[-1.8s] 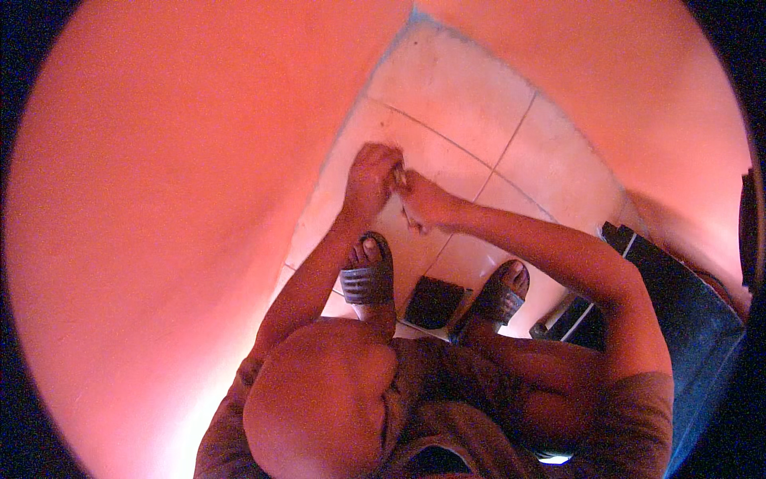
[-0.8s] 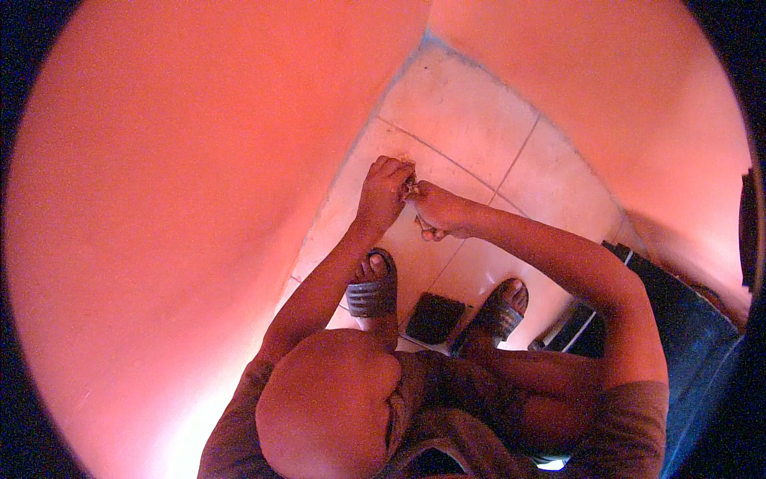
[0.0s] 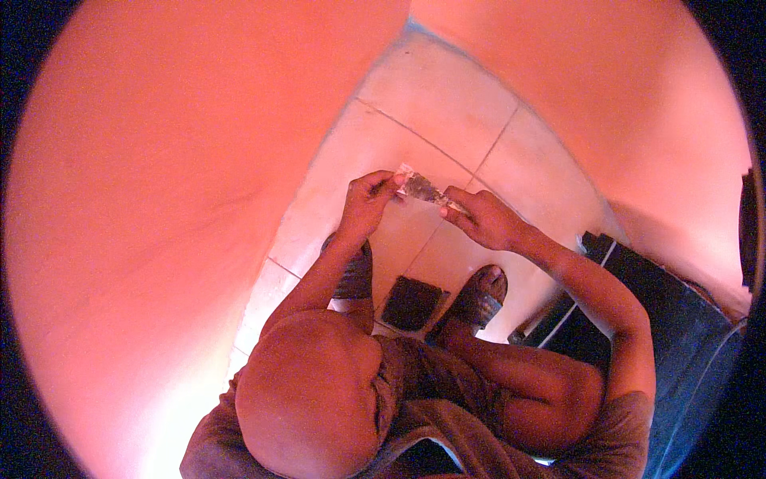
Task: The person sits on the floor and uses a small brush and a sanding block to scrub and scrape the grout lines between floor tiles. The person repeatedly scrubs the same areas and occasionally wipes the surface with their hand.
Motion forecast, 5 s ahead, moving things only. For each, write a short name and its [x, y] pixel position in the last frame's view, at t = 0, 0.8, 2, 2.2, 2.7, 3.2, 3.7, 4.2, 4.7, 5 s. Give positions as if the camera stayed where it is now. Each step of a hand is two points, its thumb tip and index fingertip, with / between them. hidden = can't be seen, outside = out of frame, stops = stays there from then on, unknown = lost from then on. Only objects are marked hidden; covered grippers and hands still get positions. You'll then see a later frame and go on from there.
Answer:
small metal paint scraper: [431, 193] [441, 208] [459, 192] [497, 185] [477, 168] [463, 169] [429, 130] [404, 102] [394, 104] [390, 102]
left hand: [401, 179]/[404, 182] [391, 183]/[395, 183] [391, 190]/[388, 196] [394, 198]/[393, 195] [389, 198]/[388, 197] [393, 197]/[390, 195] [390, 199]/[387, 190] stops
right hand: [442, 213]/[448, 203] [458, 227]/[460, 217] [479, 210]/[472, 189] [508, 205]/[492, 177] [486, 183]/[469, 170] [474, 186]/[457, 174] [440, 143]/[426, 139] [415, 117]/[410, 116] [403, 115]/[406, 114] [407, 116]/[409, 113]

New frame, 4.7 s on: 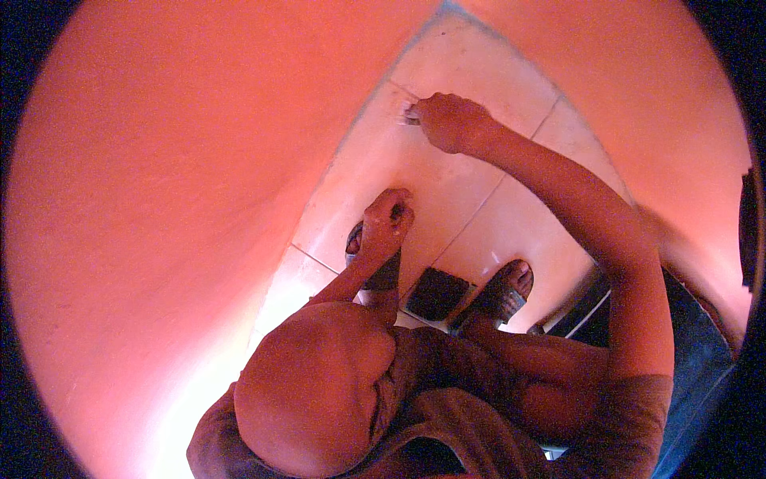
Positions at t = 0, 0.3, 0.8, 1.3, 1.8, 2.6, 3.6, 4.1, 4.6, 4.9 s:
small metal paint scraper: [414, 115] [409, 113] [403, 111] [401, 119] [405, 128] [396, 105] [415, 133] [406, 129] [397, 122] [388, 126]
left hand: [407, 208]/[405, 195] [407, 209]/[407, 197] [408, 213]/[408, 197] [406, 211]/[406, 195] [408, 210]/[407, 194] [406, 214]/[405, 197] [408, 210]/[407, 193] [407, 210]/[408, 192] [416, 214]/[411, 178] [416, 213]/[410, 176]
right hand: [423, 126]/[426, 124] [427, 127]/[429, 123] [416, 123]/[422, 120] [413, 126]/[419, 126] [414, 129]/[415, 126] [405, 114]/[411, 111] [419, 137]/[424, 132] [413, 137]/[419, 135] [408, 132]/[414, 129] [408, 136]/[401, 133]

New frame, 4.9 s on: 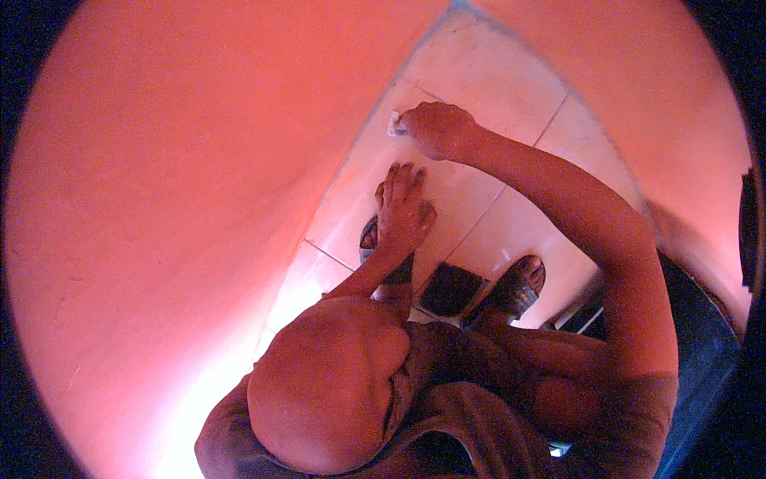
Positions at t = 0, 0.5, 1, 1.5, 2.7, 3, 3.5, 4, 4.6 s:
small metal paint scraper: [401, 125] [428, 153] [440, 141] [442, 156] [420, 163] [411, 159] [445, 173] [453, 185] [447, 168]
left hand: [429, 207]/[423, 172] [429, 208]/[422, 173] [430, 207]/[424, 174] [430, 206]/[424, 172] [426, 206]/[412, 168] [425, 207]/[407, 167] [423, 216]/[408, 183] [419, 202]/[412, 166] [420, 204]/[412, 167]
right hand: [420, 134]/[413, 130] [436, 163]/[442, 158] [448, 147]/[456, 146] [450, 154]/[450, 151] [431, 167]/[440, 164] [420, 168]/[429, 165] [446, 182]/[450, 181] [461, 191]/[463, 188] [451, 178]/[448, 177]

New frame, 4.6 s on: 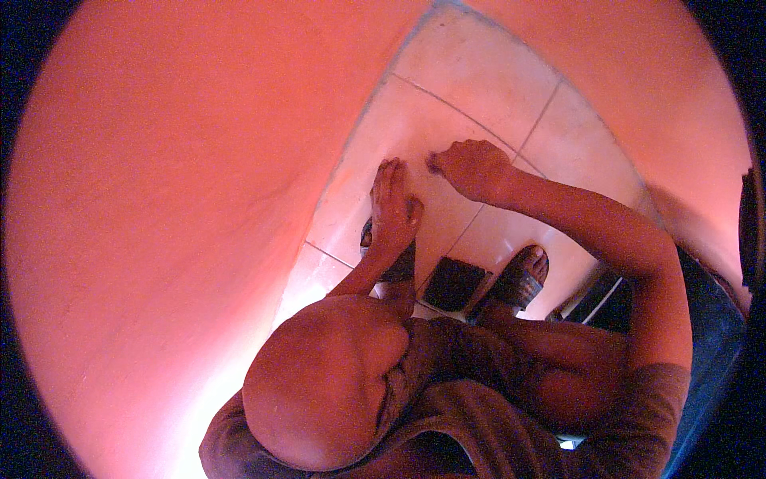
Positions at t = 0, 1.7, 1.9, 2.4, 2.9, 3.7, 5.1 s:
small metal paint scraper: [436, 162] [421, 173] [419, 179] [424, 181] [394, 178] [408, 185] [468, 139]
left hand: [412, 200]/[401, 164] [412, 201]/[397, 164] [416, 203]/[398, 165] [422, 204]/[397, 158] [414, 208]/[380, 150] [411, 204]/[381, 152] [406, 199]/[384, 155]
right hand: [440, 171]/[438, 170] [432, 185]/[439, 185] [428, 192]/[434, 189] [432, 187]/[435, 182] [418, 186]/[421, 181] [432, 199]/[411, 184] [482, 156]/[461, 130]

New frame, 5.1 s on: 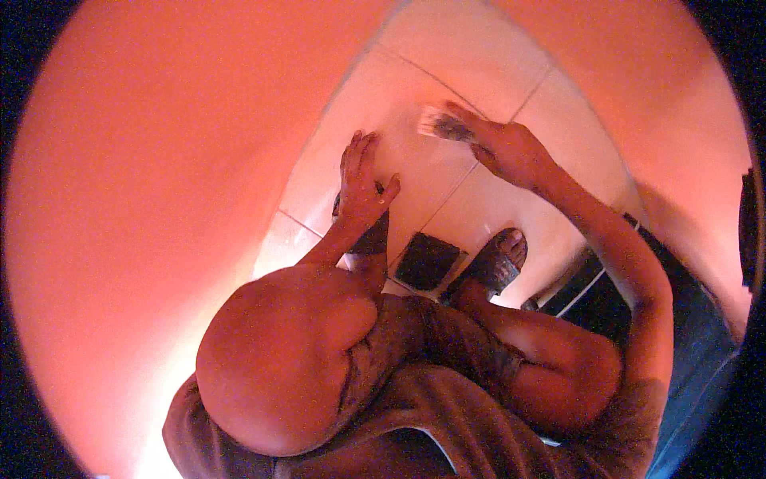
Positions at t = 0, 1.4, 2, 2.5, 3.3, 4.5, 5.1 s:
small metal paint scraper: [455, 128] [471, 192] [460, 208] [462, 214] [462, 212] [464, 197] [449, 182]
left hand: [395, 179]/[378, 138] [373, 192]/[366, 166] [337, 205]/[305, 177] [351, 183]/[310, 149] [395, 176]/[364, 128] [375, 170]/[340, 130] [411, 202]/[407, 158]
right hand: [467, 144]/[449, 120] [482, 213]/[485, 202] [479, 218]/[477, 212] [477, 224]/[481, 216] [478, 222]/[479, 217] [479, 213]/[481, 199] [476, 218]/[457, 180]

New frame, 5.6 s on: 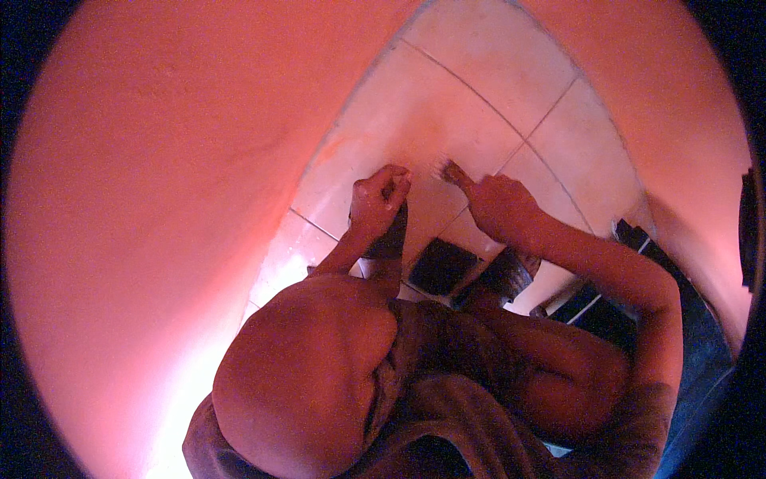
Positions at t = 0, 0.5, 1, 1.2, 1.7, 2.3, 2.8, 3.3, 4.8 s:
small metal paint scraper: [457, 176] [448, 162] [414, 147] [427, 169] [418, 161] [424, 168] [423, 174] [409, 143] [393, 151]
left hand: [405, 184]/[403, 166] [408, 190]/[410, 168] [411, 182]/[404, 153] [416, 189]/[412, 161] [408, 174]/[410, 157] [414, 175]/[414, 168] [410, 184]/[416, 169] [400, 153]/[402, 140] [386, 159]/[387, 148]
right hand: [477, 201]/[450, 164] [463, 188]/[447, 153] [431, 173]/[421, 152] [435, 191]/[422, 169] [427, 197]/[427, 159] [424, 210]/[426, 183] [423, 219]/[430, 200] [409, 184]/[416, 164] [397, 190]/[397, 171]

